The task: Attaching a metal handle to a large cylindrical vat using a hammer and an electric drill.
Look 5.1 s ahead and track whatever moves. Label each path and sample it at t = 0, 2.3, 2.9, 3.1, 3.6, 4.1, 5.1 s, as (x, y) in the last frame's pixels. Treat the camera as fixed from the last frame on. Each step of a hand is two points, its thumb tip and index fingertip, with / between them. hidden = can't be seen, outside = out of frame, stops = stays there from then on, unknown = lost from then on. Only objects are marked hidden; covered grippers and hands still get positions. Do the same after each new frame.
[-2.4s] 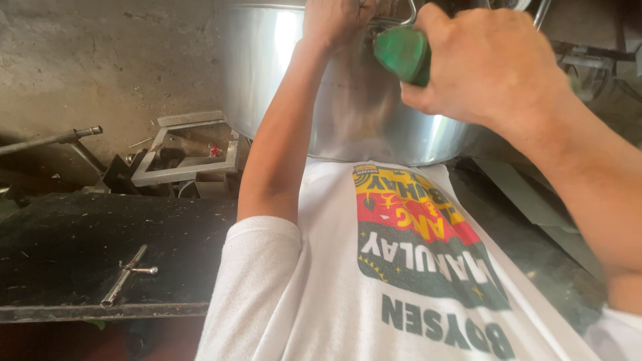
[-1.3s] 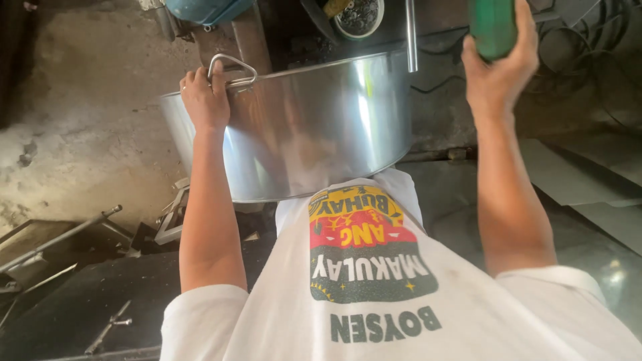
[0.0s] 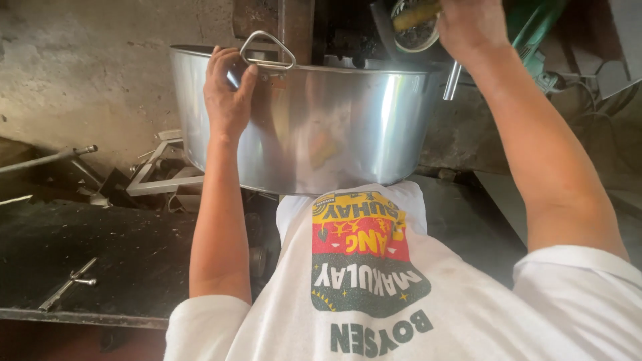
large shiny metal vat: (306, 122) (289, 119) (280, 106) (282, 101) (275, 102) (265, 114) (266, 114)
metal loop handle: (267, 52) (263, 51) (273, 57) (276, 67) (274, 63) (277, 61) (278, 60)
hammer with yellowish handle: (413, 18) outside outside outside outside hidden hidden
left hand: (253, 67)/(239, 55) (245, 55)/(241, 58) (253, 52)/(248, 69) (255, 46)/(249, 72) (251, 37)/(250, 72) (254, 36)/(254, 64) (255, 45)/(254, 46)
right hand: (449, 14)/(449, 8) (363, 7)/(372, 7) (309, 51)/(304, 40) (298, 63)/(291, 49) (316, 77)/(313, 53) (294, 81)/(298, 71) (295, 81)/(296, 74)

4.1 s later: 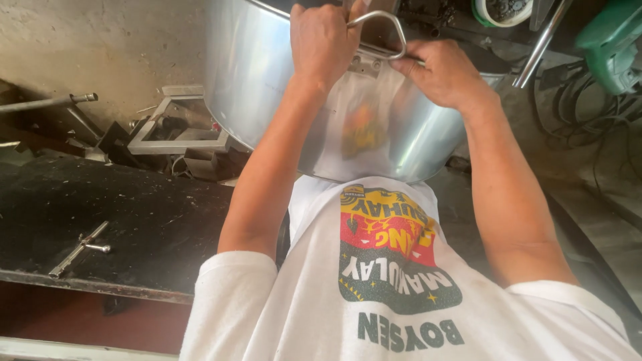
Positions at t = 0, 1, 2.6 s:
left hand: (362, 2)/(347, 33) (359, 12)/(355, 13) unknown

